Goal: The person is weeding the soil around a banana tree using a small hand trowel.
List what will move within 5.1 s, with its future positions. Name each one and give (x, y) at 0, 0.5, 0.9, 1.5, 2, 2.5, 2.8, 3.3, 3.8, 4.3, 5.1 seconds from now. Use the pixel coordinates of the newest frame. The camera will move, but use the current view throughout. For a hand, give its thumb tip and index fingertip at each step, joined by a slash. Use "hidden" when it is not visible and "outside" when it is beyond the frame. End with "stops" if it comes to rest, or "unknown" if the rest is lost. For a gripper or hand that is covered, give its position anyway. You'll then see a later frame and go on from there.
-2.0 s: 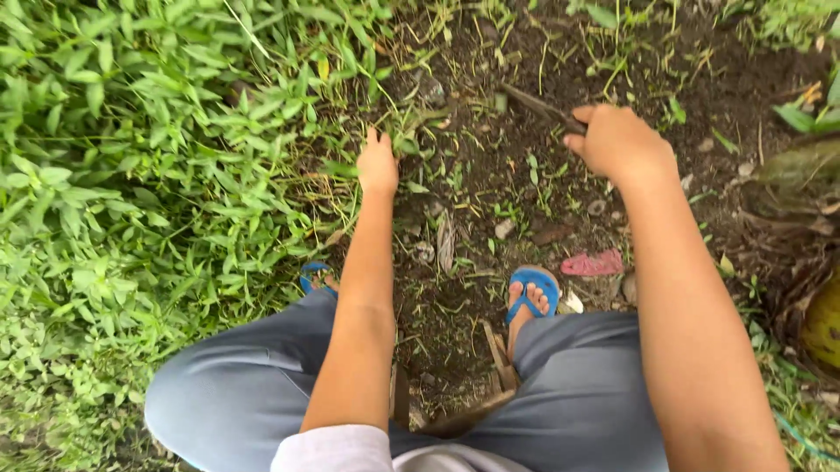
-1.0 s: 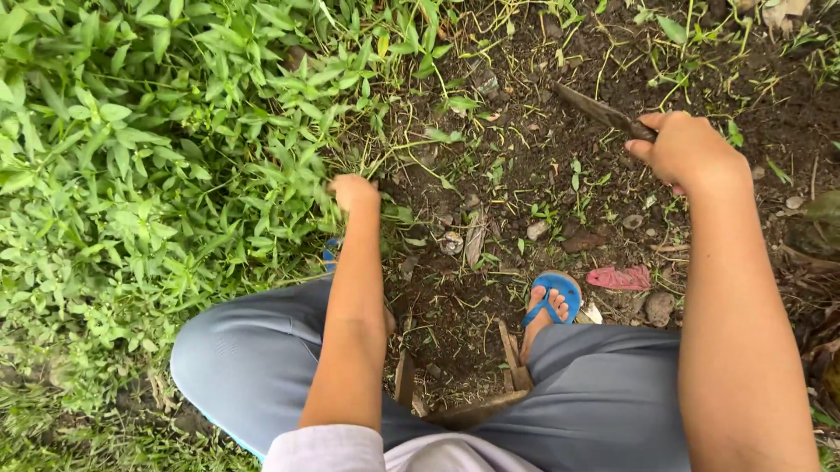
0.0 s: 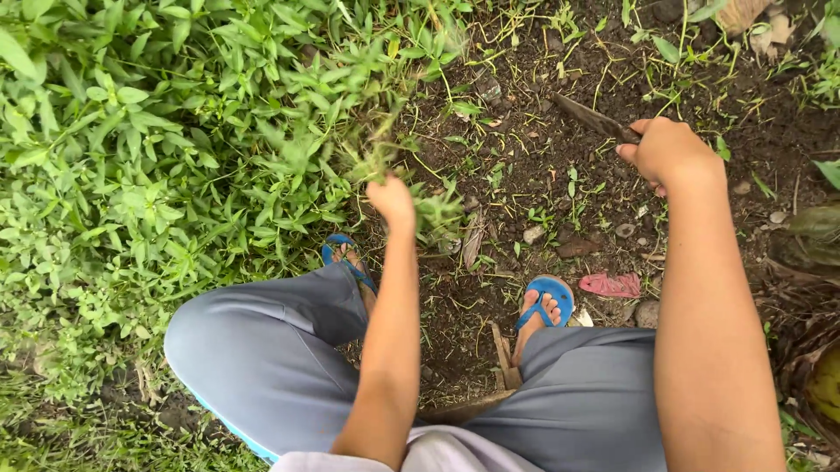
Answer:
small hand trowel: (601, 122) (599, 121) (596, 120) (602, 119) (606, 118) (602, 118) (614, 118) (605, 115) (601, 123) (426, 142) (410, 141)
large bunch of long-stemmed weeds: (383, 164) (422, 123) (416, 132) (379, 119) (383, 118) (419, 155) (478, 129) (345, 109) (354, 123) stops
left hand: (389, 173)/(395, 174) (416, 145)/(409, 130) (409, 148)/(409, 136) (365, 123)/(359, 125) (373, 133)/(361, 131) (436, 188)/(433, 190) (492, 160)/(484, 168) (342, 132)/(304, 141) (337, 140)/(325, 145) (346, 151)/(333, 157) (349, 155)/(346, 169)
right hand: (620, 153)/(629, 140) (615, 154)/(628, 135) (614, 151)/(625, 134) (626, 153)/(635, 145) (625, 148)/(636, 136) (621, 151)/(633, 131) (621, 147)/(633, 129) (628, 149)/(637, 140) (626, 156)/(634, 149) (467, 181)/(455, 150) (434, 176)/(430, 145)

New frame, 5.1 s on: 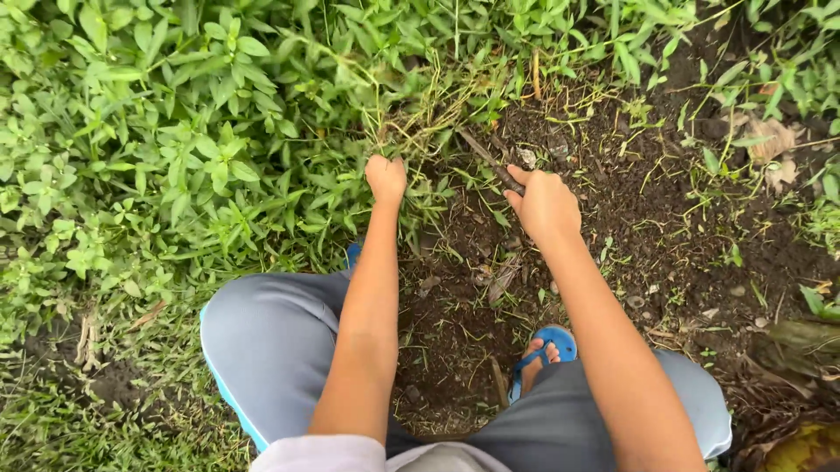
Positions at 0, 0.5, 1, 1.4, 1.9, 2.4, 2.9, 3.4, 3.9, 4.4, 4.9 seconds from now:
small hand trowel: (493, 161) (520, 161) hidden hidden hidden (729, 452) outside (736, 276) (623, 223) (633, 217) (627, 211)
large bunch of long-stemmed weeds: (409, 131) (474, 181) (596, 210) (760, 266) outside outside outside outside hidden hidden hidden
handful of thin weed stems: hidden hidden hidden hidden hidden hidden hidden hidden (489, 140) (489, 140) (495, 119)
left hand: (400, 158)/(392, 170) (494, 229)/(482, 247) (606, 277)/(578, 272) (684, 305)/(683, 277) outside outside (750, 232)/(758, 220) (535, 173)/(539, 160) (463, 189)/(465, 185) (508, 161)/(477, 152) (496, 128)/(502, 146)
right hand: (509, 199)/(510, 170) (508, 205)/(506, 177) (666, 250)/(677, 220) (772, 456)/(797, 438) (655, 471)/(646, 440) (695, 468)/(695, 464) (807, 437)/outside (751, 330)/(800, 292) (639, 244)/(652, 234) (645, 243)/(662, 225) (644, 237)/(659, 220)

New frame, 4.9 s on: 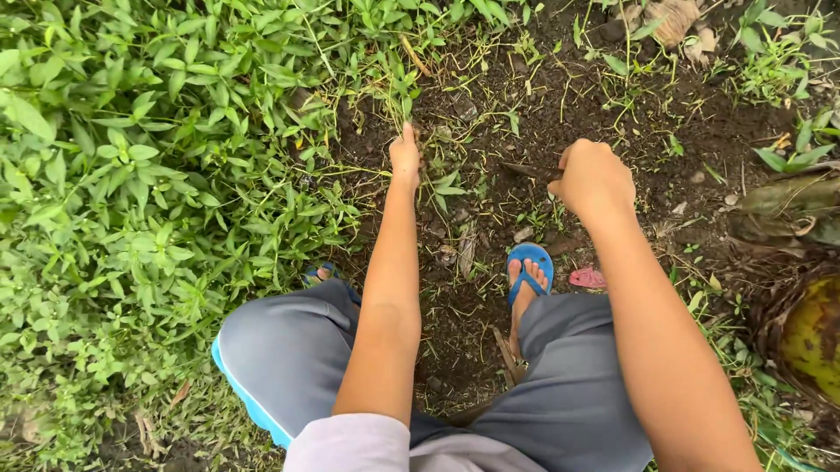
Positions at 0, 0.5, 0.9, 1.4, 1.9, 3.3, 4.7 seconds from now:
small hand trowel: (532, 172) (532, 176) (524, 171) (521, 164) (516, 169) (518, 161) hidden
handful of thin weed stems: (403, 115) (448, 192) (381, 130) (409, 109) (367, 113) (391, 134) (446, 156)
left hand: (407, 123)/(420, 138) (458, 214)/(462, 224) (385, 124)/(385, 132) (430, 123)/(400, 125) (366, 121)/(379, 136) (402, 157)/(389, 154) (445, 178)/(428, 151)
right hand: (554, 192)/(565, 171) (549, 193)/(562, 173) (543, 189)/(556, 175) (547, 174)/(549, 169) (548, 173)/(548, 170) (549, 167)/(548, 168) (545, 165)/(542, 163)

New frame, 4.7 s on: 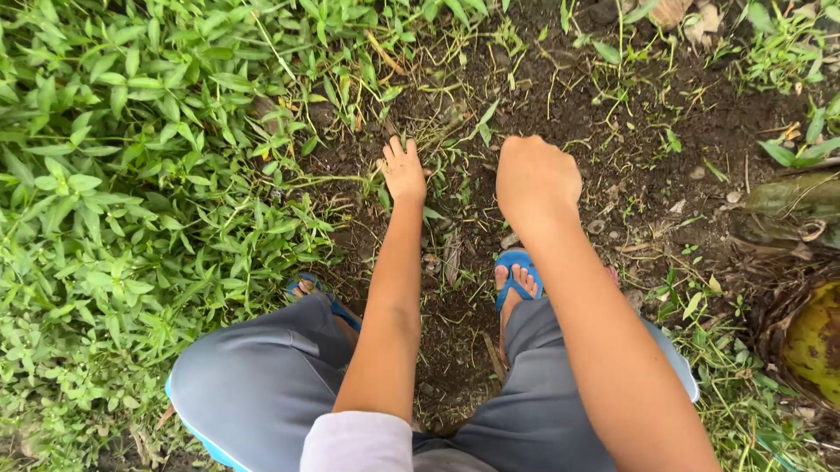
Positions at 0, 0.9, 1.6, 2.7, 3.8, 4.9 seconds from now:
small hand trowel: hidden (492, 171) (500, 166) (508, 219) (571, 318) (652, 184)
handful of thin weed stems: (427, 151) (439, 236) (465, 152) (411, 172) outside hidden
left hand: (427, 174)/(407, 146) (448, 244)/(437, 240) (455, 175)/(445, 138) (439, 186)/(422, 177) outside (434, 157)/(433, 136)
right hand: (522, 177)/(519, 174) (526, 175)/(524, 170) (520, 189)/(539, 170) (534, 235)/(557, 210) (567, 339)/(574, 332) (685, 195)/(700, 185)

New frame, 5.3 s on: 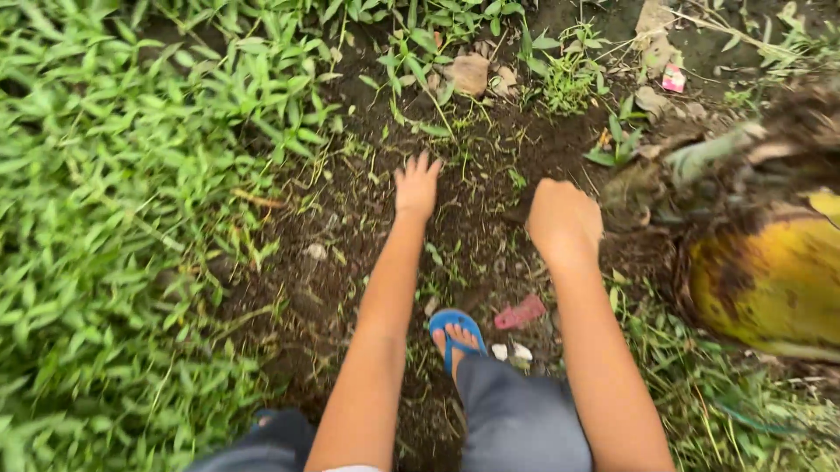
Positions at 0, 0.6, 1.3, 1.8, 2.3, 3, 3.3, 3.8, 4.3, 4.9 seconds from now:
small hand trowel: (517, 219) (532, 218) (528, 218) (528, 214) (529, 211) (538, 212) (539, 214) (540, 211) (532, 216) (514, 236)
small clump of leafy weeds: hidden hidden hidden hidden hidden hidden (475, 182) (514, 188) (448, 214) (407, 283)
left hand: (424, 183)/(437, 157) (441, 155)/(435, 153) (375, 209)/(383, 207) (443, 171)/(445, 147) (424, 176)/(422, 172) (467, 195)/(471, 182) (467, 183)/(471, 190) (505, 189)/(513, 188) (437, 241)/(438, 224) (414, 287)/(398, 288)
right hand: (546, 215)/(550, 210) (547, 230)/(562, 218) (544, 226)/(561, 217) (541, 225)/(559, 213) (544, 223)/(557, 211) (552, 225)/(565, 209) (556, 229)/(568, 212) (559, 225)/(572, 208) (544, 228)/(562, 213) (528, 238)/(558, 221)

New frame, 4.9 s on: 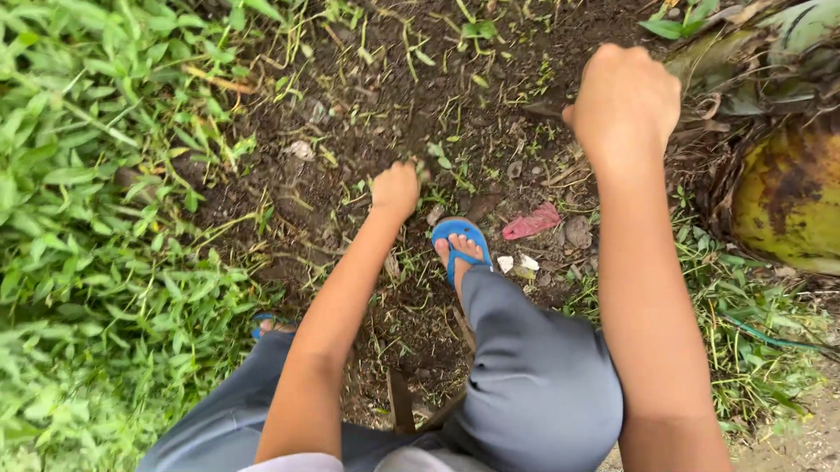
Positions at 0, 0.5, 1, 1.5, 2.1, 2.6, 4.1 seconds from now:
small hand trowel: (549, 113) (539, 120) (538, 117) (537, 98) (605, 124) (586, 118) (574, 107)
small clump of leafy weeds: (417, 170) (378, 181) (391, 211) (389, 196) (448, 225) (465, 185) (423, 169)
left hand: (425, 175)/(408, 175) (380, 189)/(376, 189) (386, 238)/(399, 218) (387, 217)/(389, 202) (422, 247)/(429, 229) (451, 201)/(461, 186) (413, 171)/(416, 172)
right hand: (566, 116)/(608, 94) (556, 121)/(596, 99) (559, 118)/(601, 98) (564, 99)/(593, 91) (648, 142)/(673, 140) (614, 135)/(647, 122) (602, 119)/(635, 100)

